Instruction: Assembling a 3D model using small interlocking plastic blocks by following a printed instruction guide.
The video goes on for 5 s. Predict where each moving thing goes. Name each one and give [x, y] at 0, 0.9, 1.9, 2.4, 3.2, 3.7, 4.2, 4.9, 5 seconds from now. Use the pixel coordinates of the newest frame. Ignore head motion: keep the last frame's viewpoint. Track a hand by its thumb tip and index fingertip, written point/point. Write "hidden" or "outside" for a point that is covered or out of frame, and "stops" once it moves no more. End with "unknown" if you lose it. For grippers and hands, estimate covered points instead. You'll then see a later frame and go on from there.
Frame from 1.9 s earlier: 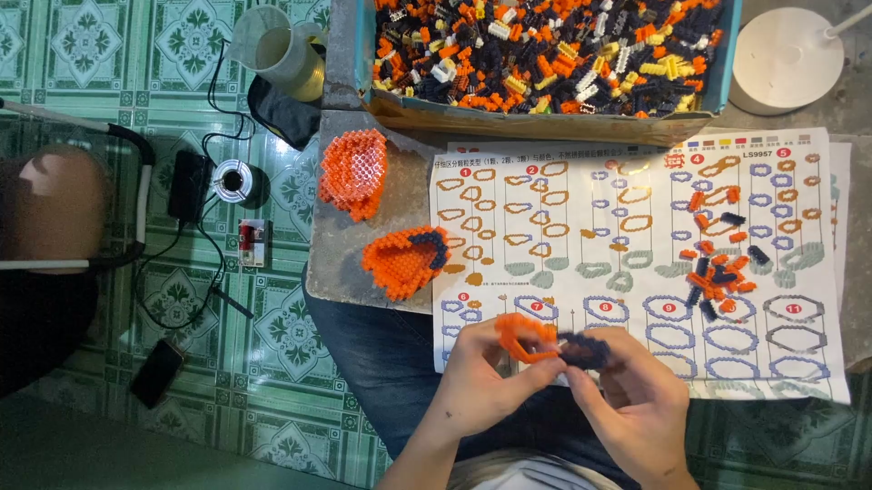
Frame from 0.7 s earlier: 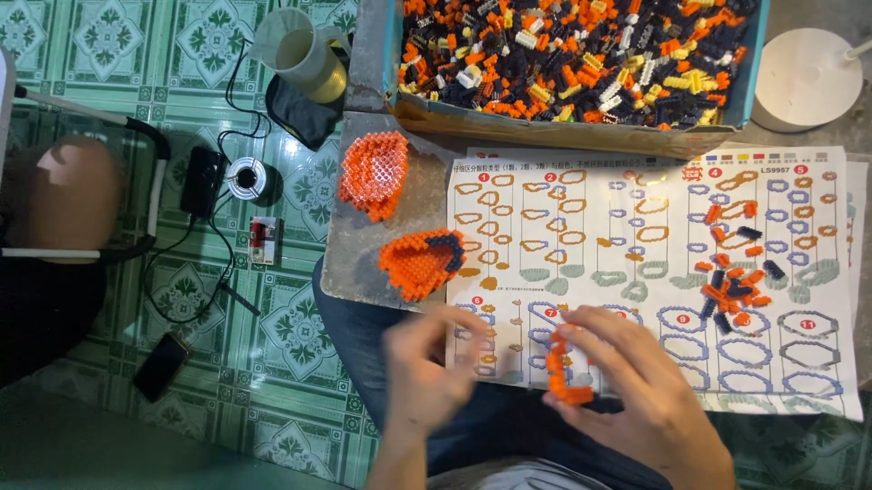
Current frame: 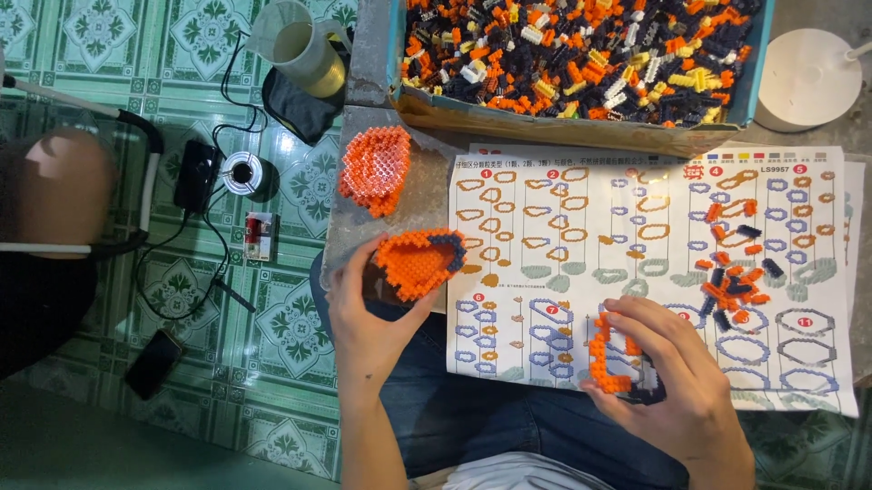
orange and navy block ring: [616, 359] [572, 397] hidden hidden hidden hidden hidden hidden hidden
hollow orange and navy block model: [417, 263] [550, 363] [557, 350] [554, 360] [551, 365] [568, 392] [571, 392] [552, 369] [551, 370]
left hand: [434, 298]/[382, 241] [531, 412]/[551, 318] [523, 382]/[529, 306] [523, 399]/[519, 327] [536, 386]/[527, 328] [567, 444]/[556, 391] [559, 435]/[550, 382] [530, 399]/[532, 335] [530, 402]/[532, 338]
right hand: [586, 384]/[612, 319] [541, 400]/[573, 347] [634, 375]/[623, 308] [573, 402]/[589, 332] [570, 405]/[589, 343] [562, 425]/[589, 373] [562, 426]/[588, 373] [571, 420]/[575, 349] [572, 418]/[576, 356]

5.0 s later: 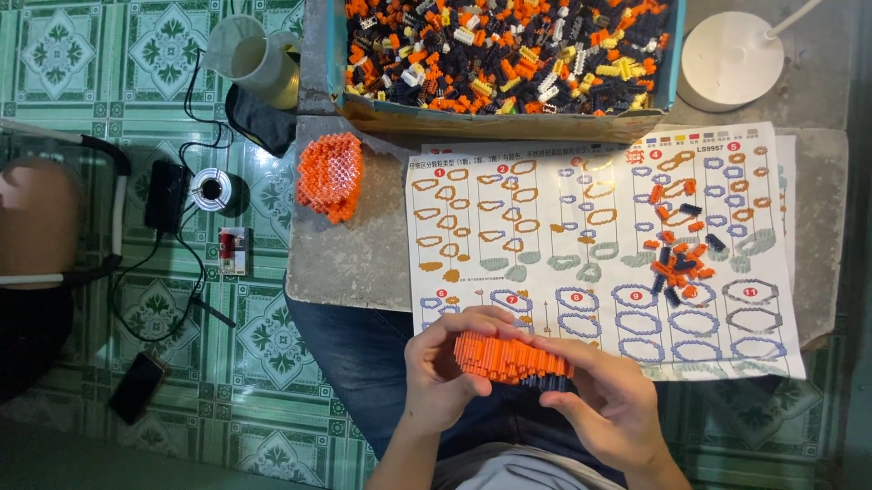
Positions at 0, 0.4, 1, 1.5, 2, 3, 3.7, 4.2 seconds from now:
hollow orange and navy block model: [511, 361] [511, 371] [522, 339] [516, 342] [560, 383] [573, 393] [564, 388] [575, 394]
left hand: [488, 393]/[491, 331] [486, 400]/[491, 346] [502, 351]/[499, 316] [485, 302]/[499, 275] [543, 413]/[545, 360] [565, 416]/[571, 376] [556, 411]/[553, 368] [559, 418]/[569, 380]
right hand: [539, 406]/[539, 345] [534, 413]/[537, 355] [550, 364]/[549, 320] [530, 384]/[537, 354] [551, 411]/[583, 357] [561, 423]/[583, 368] [561, 430]/[591, 387] [548, 426]/[581, 375]

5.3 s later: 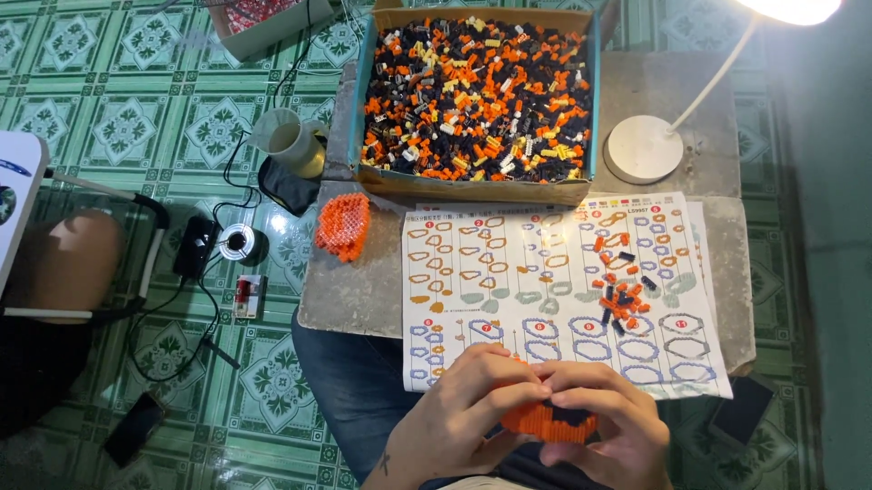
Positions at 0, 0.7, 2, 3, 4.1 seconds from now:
hollow orange and navy block model: [548, 415] [536, 402] [516, 405] stops
left hand: [528, 435]/[541, 393] [532, 424]/[539, 398] [508, 422]/[501, 383] [499, 424]/[491, 395] [513, 436]/[517, 413]
right hand: [543, 460]/[555, 402] [532, 455]/[551, 412] [516, 463]/[527, 402] [513, 458]/[525, 416] [507, 456]/[532, 410]

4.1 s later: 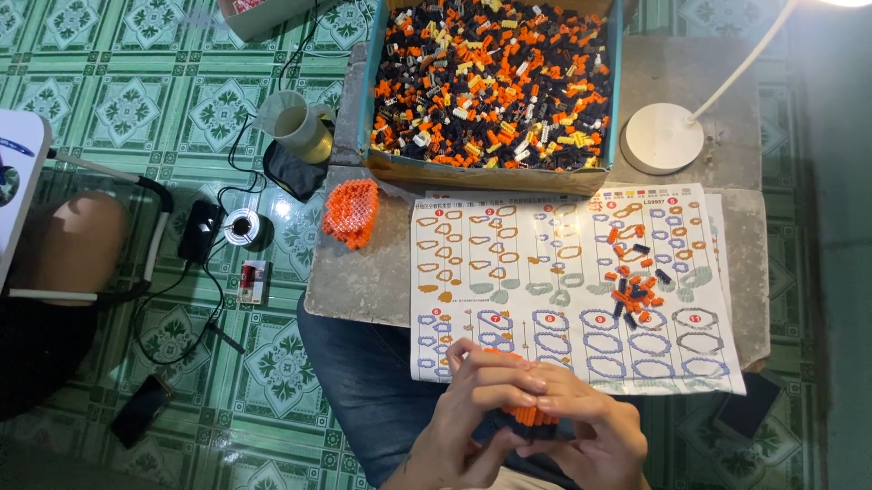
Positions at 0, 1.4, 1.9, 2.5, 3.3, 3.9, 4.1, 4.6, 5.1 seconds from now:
hollow orange and navy block model: [526, 402] [506, 421] [511, 415] [502, 416] [516, 385] [538, 396] [539, 403] [508, 391] [510, 399]
left hand: [525, 432]/[530, 409] [492, 445]/[502, 406] [503, 433]/[500, 388] [507, 449]/[491, 395] [486, 407]/[490, 357] [525, 441]/[523, 358] [531, 453]/[510, 367] [519, 413]/[499, 372] [528, 439]/[503, 392]
right hand: [516, 451]/[544, 406] [505, 442]/[513, 411] [506, 446]/[508, 399] [518, 450]/[506, 412] [512, 421]/[526, 361] [552, 365]/[521, 337] [549, 350]/[508, 337] [514, 431]/[520, 358] [513, 411]/[524, 370]

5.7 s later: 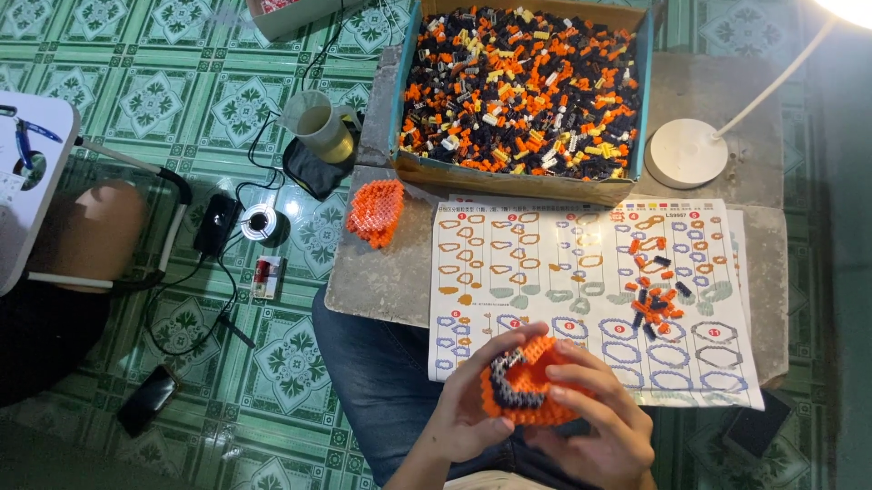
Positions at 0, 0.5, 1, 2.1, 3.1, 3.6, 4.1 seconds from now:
hollow orange and navy block model: [529, 382] [530, 386] [514, 389] [515, 386] [442, 328] [476, 335] [501, 325]
left hand: [518, 426]/[524, 338] [531, 450]/[537, 381] [535, 450]/[542, 390] [524, 443]/[545, 378] [439, 351]/[429, 297] [433, 303]/[473, 281] [488, 329]/[496, 279]
right hand: [524, 435]/[550, 391] [528, 447]/[542, 427] [545, 435]/[555, 406] [556, 423]/[548, 390] [526, 458]/[512, 443] unknown

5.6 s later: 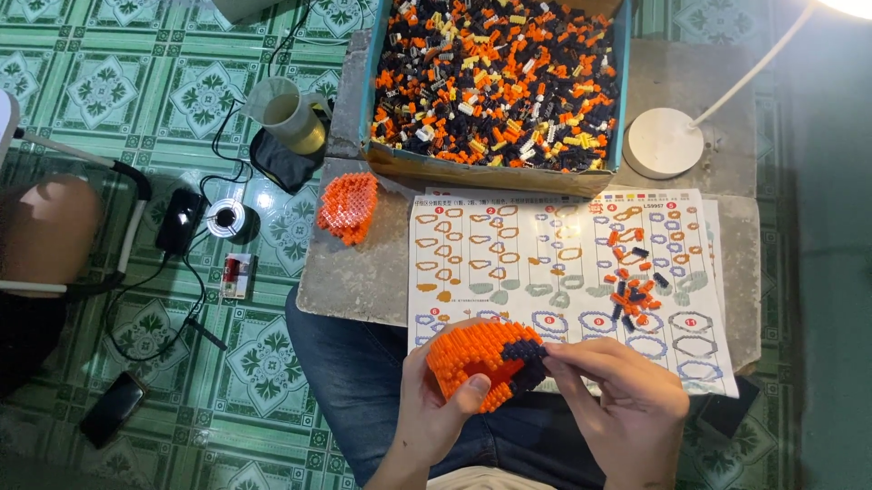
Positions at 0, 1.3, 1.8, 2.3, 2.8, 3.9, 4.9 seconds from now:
hollow orange and navy block model: [486, 363] [486, 368] [487, 375] [490, 396] [486, 379] [489, 376] [489, 413]
left hand: [485, 381]/[485, 331] [490, 390]/[487, 335] [498, 404]/[495, 339] [503, 433]/[507, 362] [487, 410]/[493, 354] [500, 405]/[495, 346] [510, 450]/[510, 384]
right hand: [551, 373]/[552, 350] [550, 379]/[554, 357] [550, 386]/[558, 364] [552, 406]/[562, 389] [556, 398]/[561, 385] [554, 384]/[557, 371] [545, 409]/[548, 365]

